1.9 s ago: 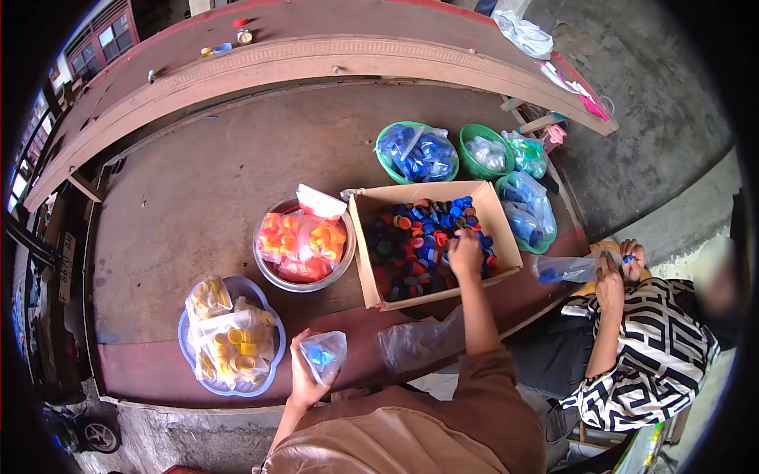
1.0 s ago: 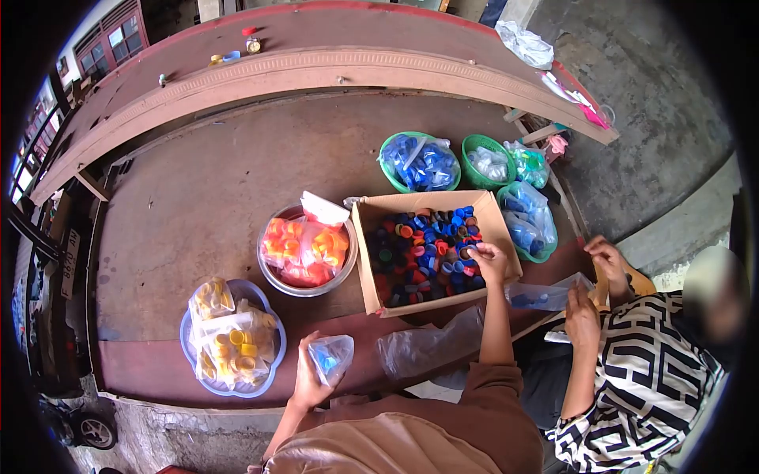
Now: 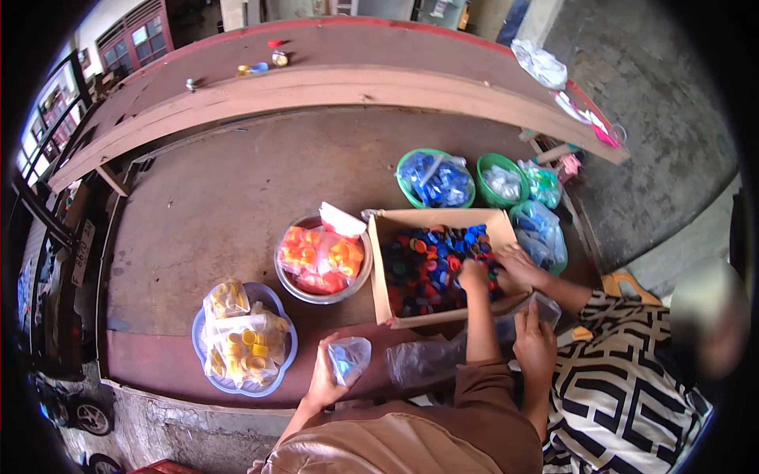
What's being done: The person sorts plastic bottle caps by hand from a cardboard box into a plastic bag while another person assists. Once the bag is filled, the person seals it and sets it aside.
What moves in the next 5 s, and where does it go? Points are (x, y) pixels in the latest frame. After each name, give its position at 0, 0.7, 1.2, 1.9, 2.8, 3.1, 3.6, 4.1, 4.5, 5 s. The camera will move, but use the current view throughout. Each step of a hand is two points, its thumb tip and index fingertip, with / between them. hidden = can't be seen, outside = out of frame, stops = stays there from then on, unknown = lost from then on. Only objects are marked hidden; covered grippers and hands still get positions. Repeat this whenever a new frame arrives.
clear plastic bag of light blue caps: (349, 359) (344, 360) (338, 365) (347, 365) (335, 364) (343, 361) (341, 360) (327, 362) (340, 360) (341, 360)
left hand: (359, 372)/(334, 336) (351, 374)/(328, 338) (354, 375)/(330, 338) (358, 378)/(333, 342) (352, 373)/(324, 337) (352, 373)/(326, 337) (351, 372)/(325, 337) (346, 369)/(317, 336) (351, 372)/(324, 336) (351, 372)/(326, 337)
right hand: (463, 270)/(464, 269) (489, 265)/(483, 255) (334, 362)/(334, 355) (464, 279)/(465, 278) (348, 359)/(345, 352) (437, 274)/(436, 266) (449, 262)/(451, 261) (328, 366)/(327, 349) (434, 264)/(435, 258) (443, 253)/(444, 248)

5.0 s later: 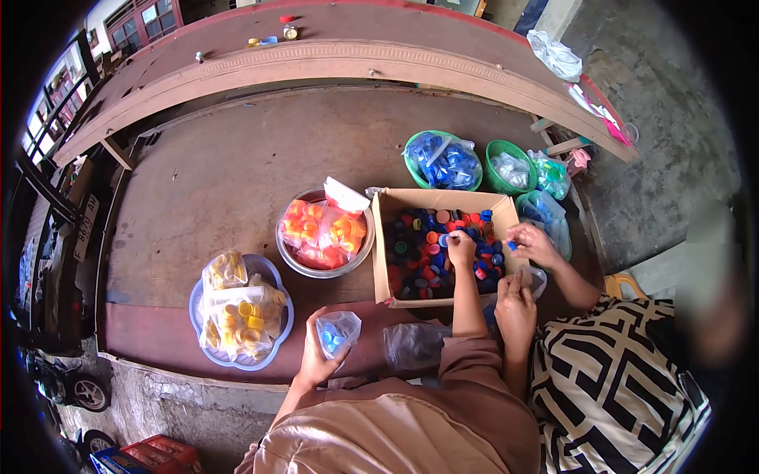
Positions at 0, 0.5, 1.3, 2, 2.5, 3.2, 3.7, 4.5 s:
clear plastic bag of light blue caps: (337, 334) (334, 341) (343, 341) (339, 344) (344, 343) (344, 334) (346, 321) (348, 317)
light blue bottle cap: hidden hidden (438, 261) (343, 337) hidden hidden hidden hidden
left hand: (347, 348)/(323, 309) (355, 353)/(330, 314) (353, 352)/(329, 315) (358, 356)/(335, 317) (357, 356)/(333, 318) (364, 344)/(340, 306) (358, 333)/(336, 296) (359, 328)/(340, 289)
right hand: (448, 234)/(449, 230) (345, 331)/(339, 327) (434, 270)/(440, 266) (346, 341)/(350, 333) (443, 279)/(436, 276) (352, 335)/(350, 328) (412, 291)/(415, 283) (350, 316)/(350, 294)

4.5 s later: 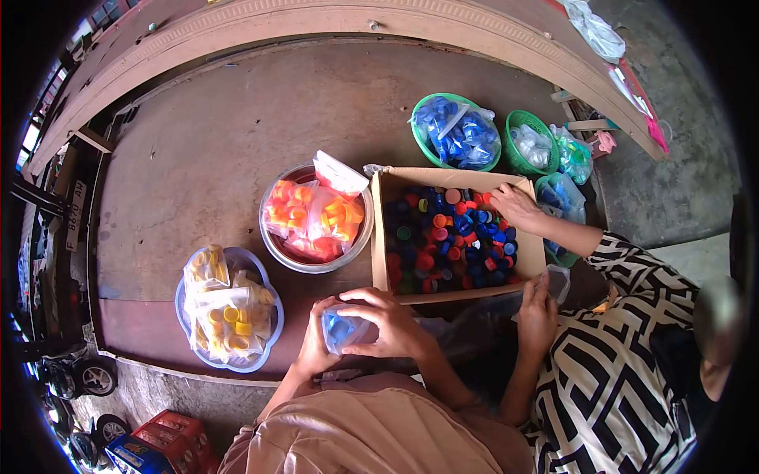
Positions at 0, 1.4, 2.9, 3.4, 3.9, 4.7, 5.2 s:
right hand: (343, 340)/(343, 317) (364, 308)/(363, 302) (443, 269)/(454, 255) (474, 252)/(492, 232) (435, 259)/(440, 230) (465, 230)/(465, 227) (459, 245)/(460, 229)

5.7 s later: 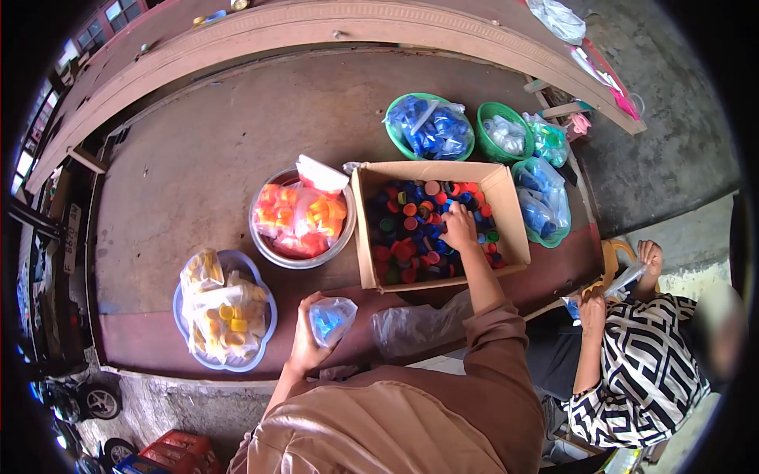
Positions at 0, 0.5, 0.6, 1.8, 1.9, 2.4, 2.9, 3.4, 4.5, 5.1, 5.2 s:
light blue bottle cap: hidden (418, 261) (370, 309) hidden hidden hidden hidden hidden hidden hidden hidden
left hand: (342, 332)/(316, 294) (348, 341)/(324, 305) (351, 343)/(328, 306) (350, 334)/(323, 297) unknown
right hand: (441, 234)/(444, 221) (417, 276)/(414, 256) (373, 326)/(368, 302) (480, 218)/(475, 208) (481, 218)/(475, 207) (483, 210)/(484, 201) (414, 229)/(413, 210) (445, 263)/(449, 256) (339, 315)/(339, 311) (413, 249)/(409, 232) (421, 248)/(420, 235)

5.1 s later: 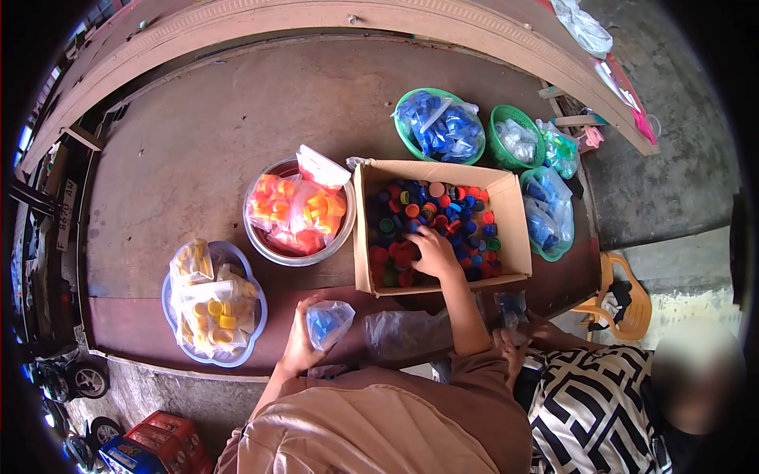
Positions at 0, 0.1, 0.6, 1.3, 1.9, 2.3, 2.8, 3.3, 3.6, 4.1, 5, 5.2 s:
right hand: (412, 254)/(409, 237) (420, 253)/(419, 240) (402, 242)/(399, 218) (416, 221)/(415, 213) (404, 231)/(398, 218) (398, 231)/(402, 229) (394, 234)/(401, 226) (404, 226)/(406, 223) (437, 226)/(434, 221) (406, 262)/(405, 259) (409, 257)/(411, 257) (416, 260)/(418, 259)

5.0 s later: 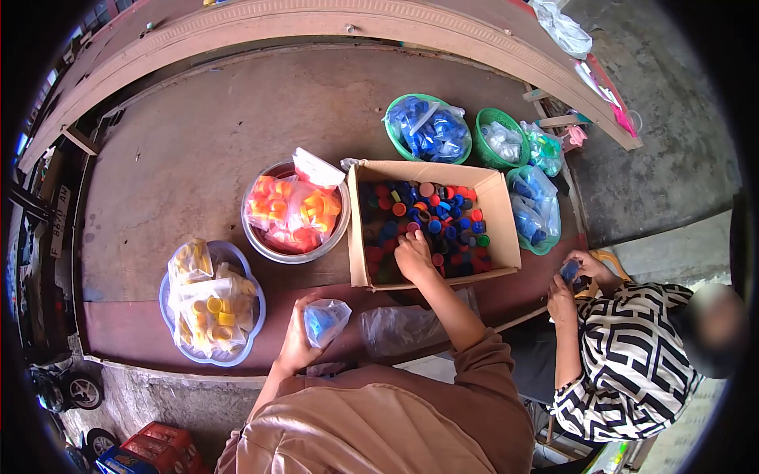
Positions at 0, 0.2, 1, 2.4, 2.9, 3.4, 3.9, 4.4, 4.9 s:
blue bottle cap: hidden hidden hidden hidden hidden hidden hidden (445, 211) (472, 192)
right hand: (402, 254)/(405, 254) (410, 257)/(411, 256) (413, 254)/(425, 239) (402, 255)/(402, 256) (401, 264)/(402, 256) (463, 214)/(458, 206) (426, 232)/(433, 218) (439, 217)/(445, 204) (483, 194)/(476, 186)

